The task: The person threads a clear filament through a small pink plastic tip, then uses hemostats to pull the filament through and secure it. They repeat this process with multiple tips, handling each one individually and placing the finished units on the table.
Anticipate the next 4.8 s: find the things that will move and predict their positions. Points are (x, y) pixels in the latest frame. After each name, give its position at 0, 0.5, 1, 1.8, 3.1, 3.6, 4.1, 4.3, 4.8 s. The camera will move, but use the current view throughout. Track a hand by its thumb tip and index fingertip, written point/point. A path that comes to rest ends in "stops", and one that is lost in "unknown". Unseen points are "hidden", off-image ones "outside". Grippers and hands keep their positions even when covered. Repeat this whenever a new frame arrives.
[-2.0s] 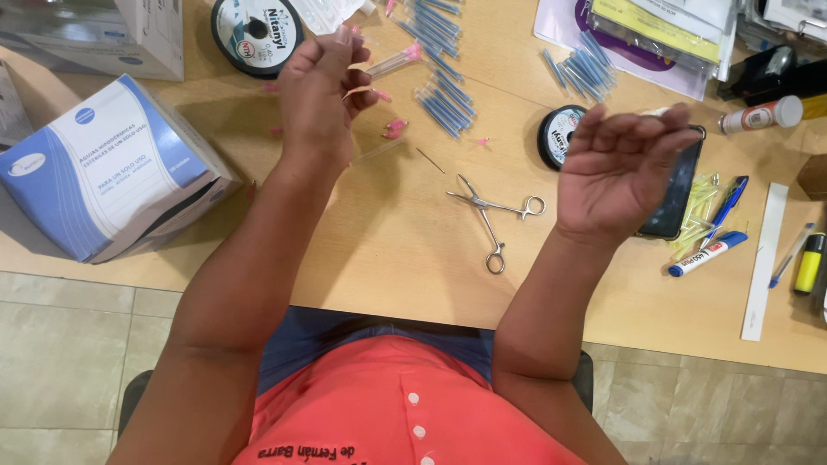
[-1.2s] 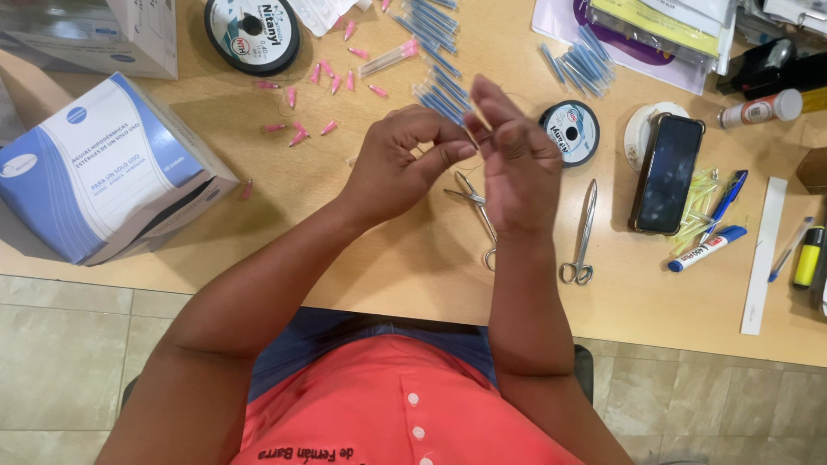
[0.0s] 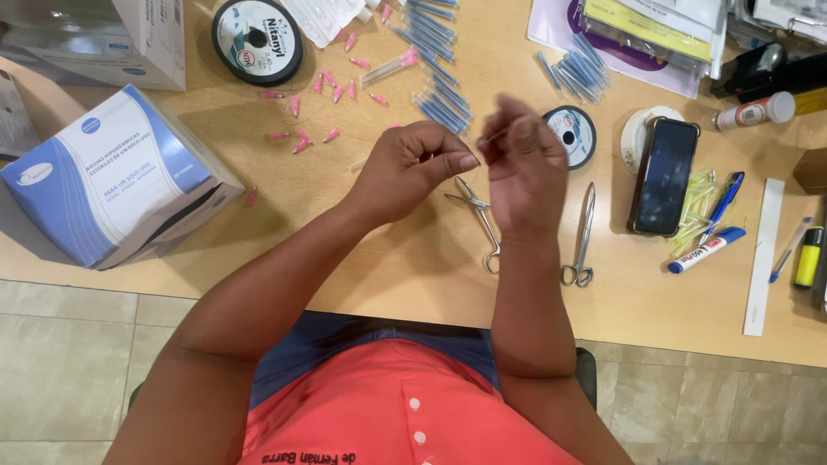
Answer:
clear nylon filament: (491, 139) (496, 160) (494, 164) (487, 160) (448, 163) (451, 165) (446, 153) (445, 157) (447, 164)
thin metal needle: (423, 160) (423, 160) (423, 160) hidden hidden (431, 92) (443, 119) (444, 121) (449, 134)
left hand: (472, 159)/(471, 163) (485, 221)/(477, 222) (492, 274)/(497, 260) (429, 162)/(429, 157) (433, 159)/(419, 167) (432, 102)/(435, 101) (440, 105)/(440, 109) (439, 106)/(438, 108) (455, 123)/(445, 127)
right hand: (524, 122)/(506, 98) (570, 115)/(560, 117) (491, 127)/(495, 128) (509, 143)/(496, 142) (442, 173)/(451, 162) (481, 130)/(473, 128) (471, 138)/(475, 139) (469, 132)/(468, 143) (496, 136)/(483, 102)

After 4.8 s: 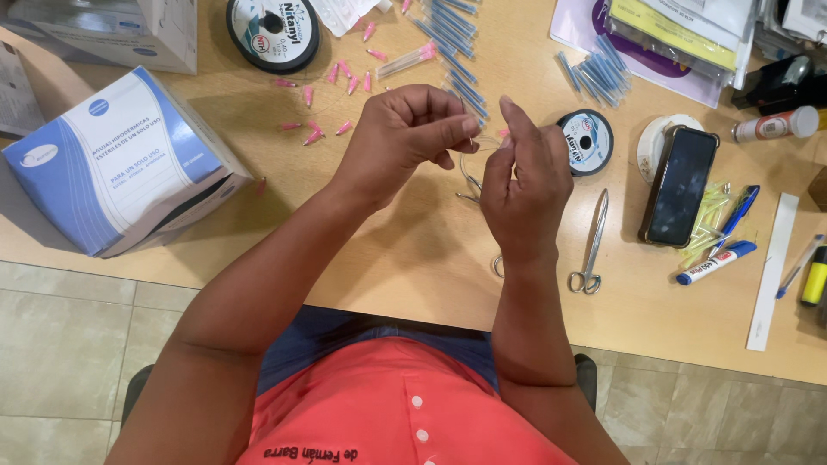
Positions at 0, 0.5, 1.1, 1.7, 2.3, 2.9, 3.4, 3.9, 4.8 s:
clear nylon filament: (465, 165) (482, 148) (468, 159) (484, 142) (487, 141) (485, 140) (483, 141) (462, 152) (458, 155)
thin metal needle: (473, 137) (485, 142) (476, 136) (469, 126) (472, 128) (472, 133) (471, 136) (457, 109) (454, 107)
left hand: (477, 124)/(465, 127) (482, 154)/(483, 146) (465, 138)/(466, 130) (465, 114)/(452, 113) (469, 115)/(456, 119) (471, 115)/(456, 118) (475, 120)/(458, 120) (453, 92)/(438, 98) (461, 107)/(448, 111)
right hand: (517, 138)/(506, 103) (515, 137)/(505, 99) (497, 137)/(505, 133) (487, 149)/(496, 158) (497, 149)/(498, 166) (492, 150)/(489, 160) (488, 146)/(489, 157) (483, 142)/(486, 150) (480, 143)/(477, 152)

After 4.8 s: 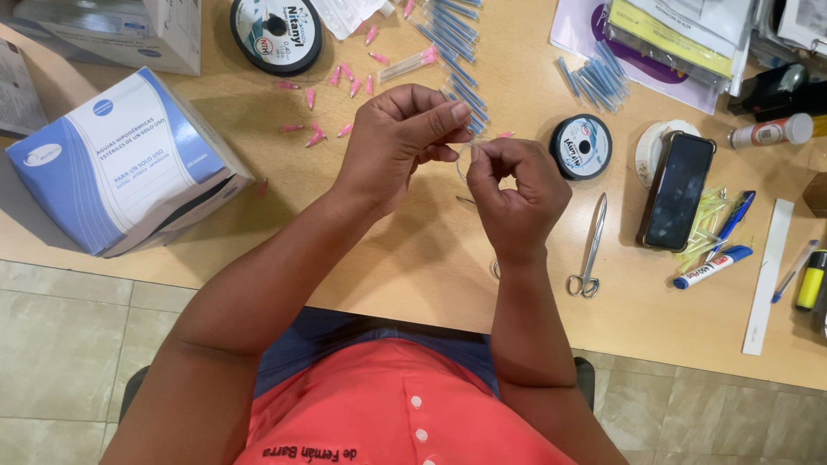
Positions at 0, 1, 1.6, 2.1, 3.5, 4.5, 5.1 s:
clear nylon filament: (460, 158) (463, 162) (513, 151) (511, 106) (499, 160) (493, 194) (491, 194)
thin metal needle: (456, 111) (462, 119) (490, 169) (485, 155) (489, 179) (489, 166) (488, 166)
left hand: (464, 111)/(451, 114) (470, 117)/(453, 124) (489, 190)/(488, 176) (490, 169)/(479, 170) (492, 193)/(487, 182) (489, 187)/(482, 176) (486, 186)/(481, 176)
right hand: (482, 146)/(479, 156) (478, 147)/(480, 152) (552, 126)/(545, 135) (583, 124)/(590, 108) (522, 129)/(517, 132) (509, 136)/(510, 143) (502, 141)/(502, 144)

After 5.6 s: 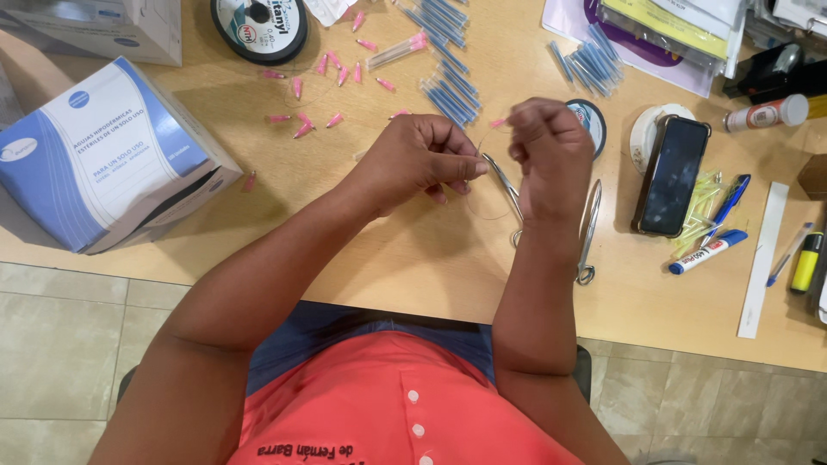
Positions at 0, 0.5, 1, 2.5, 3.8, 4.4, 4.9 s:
clear nylon filament: (488, 136) (502, 125) (520, 103) (493, 108) (497, 104) (487, 122) (500, 125)
left hand: (478, 173)/(473, 162) (478, 174)/(473, 163) (479, 175)/(475, 164) (483, 178)/(476, 167) (480, 181)/(476, 170) (479, 162)/(470, 154) (479, 144)/(471, 144)
right hand: (517, 109)/(517, 114) (554, 100)/(549, 102) (546, 103)/(540, 110) (501, 113)/(495, 116) (502, 116)/(503, 123) (505, 122)/(488, 112) (538, 201)/(549, 189)

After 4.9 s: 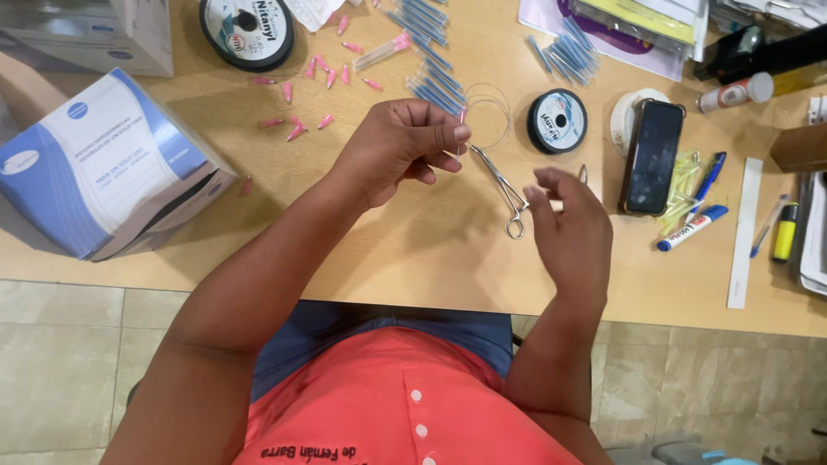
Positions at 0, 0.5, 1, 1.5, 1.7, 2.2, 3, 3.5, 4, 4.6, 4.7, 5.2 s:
clear nylon filament: (487, 114) (495, 129) (468, 122) (481, 125) (497, 146) (476, 149) (474, 156) (500, 180) (508, 184) (514, 195) stops
steel hemostat: (505, 190) (503, 205) (484, 224) (529, 232) (508, 230) (512, 231) (510, 222) (510, 223) (499, 225) (512, 211) stops
thin metal needle: (460, 142) (470, 161) (465, 150) (469, 172) (476, 187) (494, 199) (495, 186) (493, 187) (483, 159) (490, 180) stops
left hand: (468, 133)/(460, 134) (478, 141)/(470, 145) (472, 128)/(463, 134) (480, 154)/(473, 148) (489, 178)/(484, 169) (490, 203)/(494, 192) (486, 197)/(493, 189) (482, 199)/(490, 186) (473, 171)/(480, 168) (482, 187)/(486, 188) stops
right hand: (528, 186)/(538, 175) (503, 231)/(516, 214) (489, 264)/(503, 228) (509, 278)/(497, 251) (512, 287)/(462, 263) (549, 278)/(465, 262) (549, 263)/(480, 275) (515, 261)/(485, 280) (523, 275)/(461, 279) (553, 248)/(474, 267) stops

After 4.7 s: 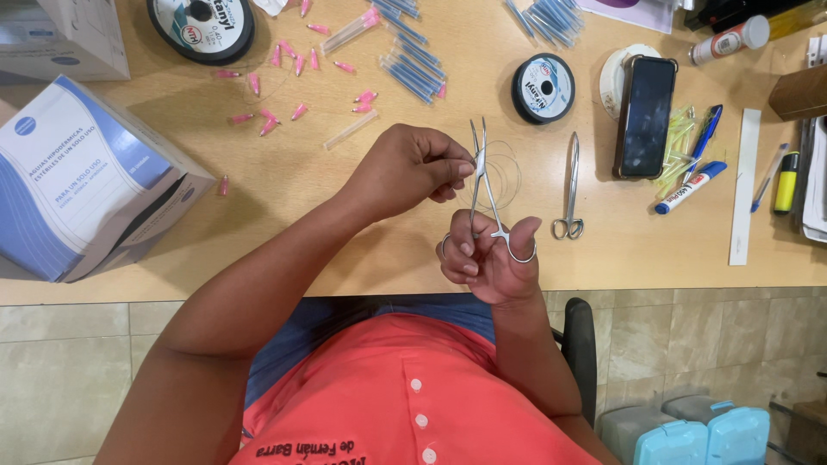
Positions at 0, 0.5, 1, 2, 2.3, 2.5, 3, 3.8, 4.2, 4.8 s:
clear nylon filament: (499, 171) (497, 171) (494, 167) (492, 172) (494, 174) (495, 174) (496, 175) (494, 175) (496, 174) (473, 143)
right hand: (544, 223)/(466, 249) (542, 222)/(470, 251) (538, 224)/(479, 254) (534, 225)/(486, 259) (545, 224)/(488, 259) (548, 224)/(489, 259) (549, 226)/(484, 260) (534, 229)/(489, 262) (557, 227)/(479, 255) (553, 230)/(473, 258)

